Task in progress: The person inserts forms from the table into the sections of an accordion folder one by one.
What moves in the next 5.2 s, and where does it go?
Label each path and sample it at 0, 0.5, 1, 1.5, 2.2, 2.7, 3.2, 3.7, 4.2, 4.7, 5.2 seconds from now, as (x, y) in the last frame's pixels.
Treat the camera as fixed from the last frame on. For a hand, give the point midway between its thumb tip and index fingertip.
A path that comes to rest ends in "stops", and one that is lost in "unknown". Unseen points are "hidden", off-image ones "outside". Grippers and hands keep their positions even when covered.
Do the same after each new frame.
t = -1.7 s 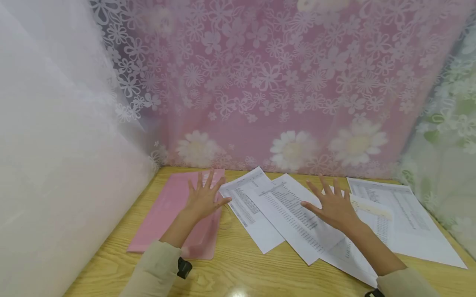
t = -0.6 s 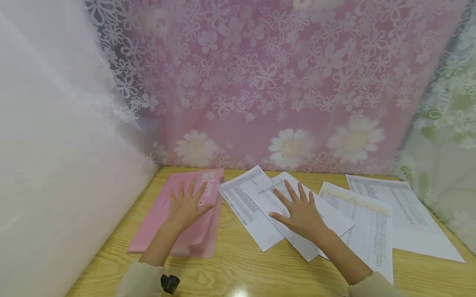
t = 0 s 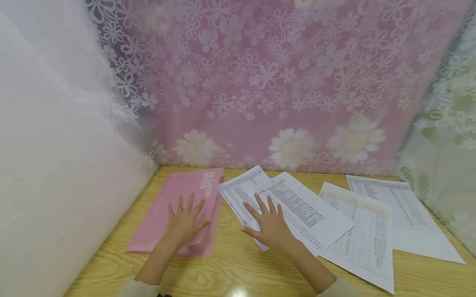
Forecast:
left hand: (213, 209) (214, 213) (217, 212) (222, 209) (211, 208) (202, 204) (198, 204) (188, 197) (176, 195) stops
right hand: (248, 215) (226, 228) (213, 236) (213, 237) (215, 236) (217, 234) (217, 234) (217, 234) (217, 234) (217, 233) (219, 227)

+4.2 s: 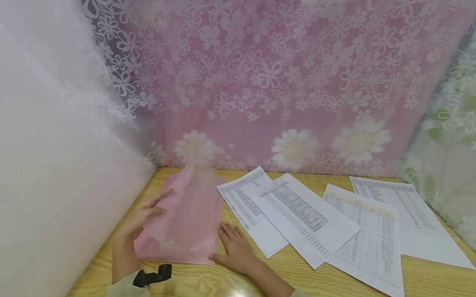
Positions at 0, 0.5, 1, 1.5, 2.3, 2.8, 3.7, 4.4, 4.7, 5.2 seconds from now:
white form with gray table: (304, 216) (304, 216) (304, 216) (304, 216) (303, 217) (301, 218) (296, 224) (299, 217) (297, 213) (296, 213)
right hand: (218, 240) (219, 238) (221, 232) (265, 204) (332, 213) (336, 215) (324, 218) (327, 213) (325, 209) (324, 206)

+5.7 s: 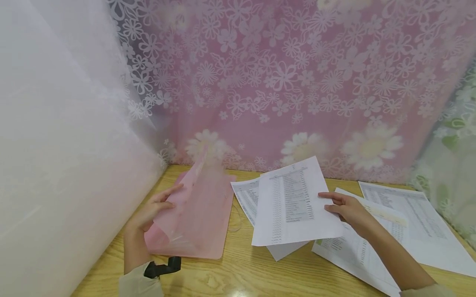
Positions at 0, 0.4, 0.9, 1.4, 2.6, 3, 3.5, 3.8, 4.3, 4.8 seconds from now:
pink accordion folder: (191, 213) (191, 213) (190, 214) (189, 214) (186, 216) (180, 217) (177, 217) stops
white form with gray table: (294, 203) (272, 195) (248, 189) (247, 182) (233, 188) (225, 189) (220, 189) (215, 191) (209, 193) (204, 196)
right hand: (325, 200) (305, 190) (281, 181) (281, 175) (265, 179) (256, 180) (248, 182) (242, 184) (230, 187) (221, 191)

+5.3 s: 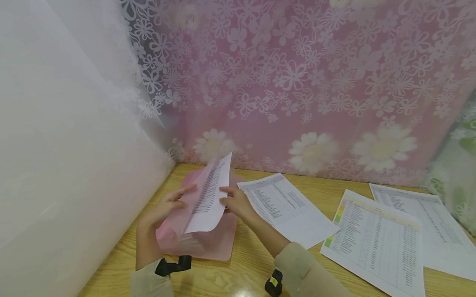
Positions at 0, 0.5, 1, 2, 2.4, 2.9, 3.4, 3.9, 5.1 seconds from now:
right hand: (225, 193) (220, 195) (217, 197) (217, 201) (218, 199) (220, 198) (222, 197) (222, 197) (288, 198)

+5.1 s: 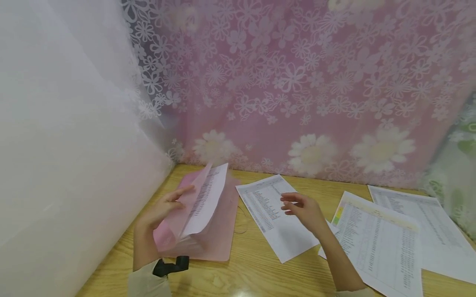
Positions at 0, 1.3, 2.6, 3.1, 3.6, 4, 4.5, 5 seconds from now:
form with yellow header and colored margin: (379, 242) (379, 242) (378, 243) (378, 243) (372, 241) (380, 235) (407, 224) (414, 223)
right hand: (287, 199) (417, 238) (414, 254) (411, 251) (408, 246) (421, 242) (444, 246) (451, 249)

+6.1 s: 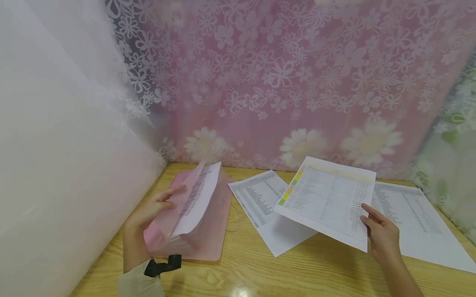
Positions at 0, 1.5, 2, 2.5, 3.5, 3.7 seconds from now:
form with yellow header and colored margin: (329, 199) (257, 189) (244, 196) (233, 199) (223, 201) (220, 201)
right hand: (363, 207) (292, 192) (277, 196) (270, 196) (256, 194) (253, 193)

